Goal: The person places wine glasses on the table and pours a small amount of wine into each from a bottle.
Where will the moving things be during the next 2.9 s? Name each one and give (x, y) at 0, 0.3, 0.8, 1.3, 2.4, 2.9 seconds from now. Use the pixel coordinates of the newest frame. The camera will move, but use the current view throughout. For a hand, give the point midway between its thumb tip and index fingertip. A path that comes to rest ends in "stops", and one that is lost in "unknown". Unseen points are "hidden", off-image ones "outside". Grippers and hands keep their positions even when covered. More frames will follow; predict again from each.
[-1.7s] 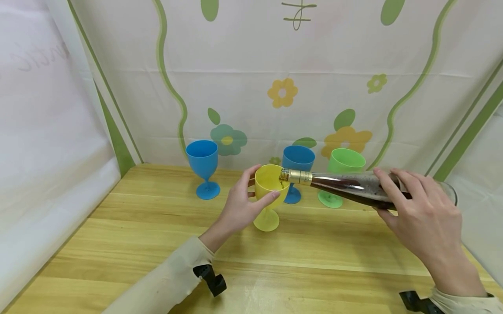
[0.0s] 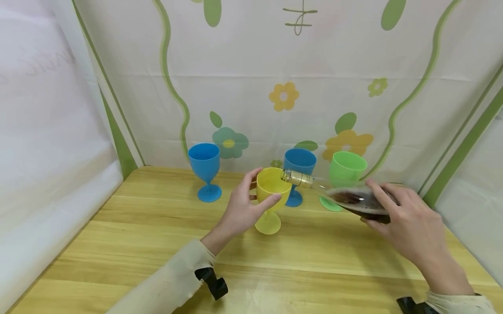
yellow plastic goblet: (273, 200) (272, 200) (272, 199) (266, 193) (258, 179) (255, 175)
glass wine bottle: (357, 198) (352, 199) (346, 197) (345, 194) stops
left hand: (271, 182) (271, 182) (272, 180) (266, 174) (256, 161) (252, 157)
right hand: (369, 201) (361, 205) (354, 208) (353, 206) (345, 204) (342, 207)

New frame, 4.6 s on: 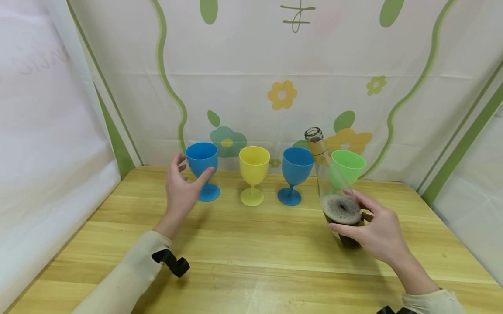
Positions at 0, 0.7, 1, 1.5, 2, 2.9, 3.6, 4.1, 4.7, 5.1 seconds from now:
blue plastic goblet: (204, 171) (206, 172) (208, 174) (215, 183) (227, 191) (250, 203) (256, 205) stops
glass wine bottle: (336, 193) (337, 196) (340, 197) (343, 196) (344, 197) (347, 197) stops
left hand: (194, 160) (198, 153) (202, 156) (207, 163) (221, 171) (246, 185) (252, 189) stops
right hand: (338, 208) (343, 207) (346, 207) (350, 206) (351, 206) (356, 203) (358, 203) (362, 202) (362, 198) (363, 198)

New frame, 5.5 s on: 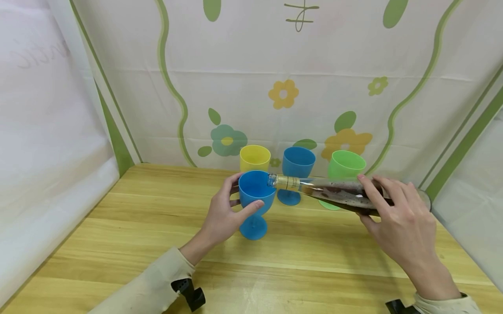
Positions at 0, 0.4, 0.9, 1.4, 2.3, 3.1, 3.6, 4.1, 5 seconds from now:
glass wine bottle: (352, 195) (353, 195) (354, 195) (355, 193) (355, 194) (356, 193) (356, 194) (356, 193) (341, 198)
right hand: (364, 197) (365, 197) (366, 196) (366, 196) (367, 196) (367, 196) (367, 195) (367, 195) (356, 203)

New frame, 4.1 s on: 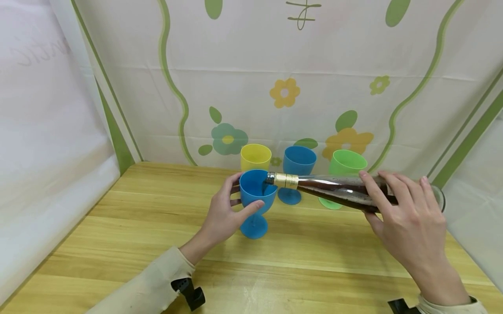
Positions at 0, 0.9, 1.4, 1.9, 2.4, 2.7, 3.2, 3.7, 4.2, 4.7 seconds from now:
blue plastic goblet: (257, 204) (258, 204) (257, 203) (251, 200) (240, 197) (234, 193) (225, 186) (218, 178) (215, 173) hidden
glass wine bottle: (357, 192) (342, 198) (338, 200) (344, 195) (370, 185) (383, 182) (398, 180) (410, 181) (417, 181) hidden
left hand: (254, 188) (254, 188) (253, 187) (246, 183) (235, 180) (228, 176) (219, 168) (211, 160) (207, 157) unknown
right hand: (368, 194) (356, 203) (350, 209) (351, 205) (374, 195) (384, 193) (396, 193) (405, 195) (409, 197) unknown

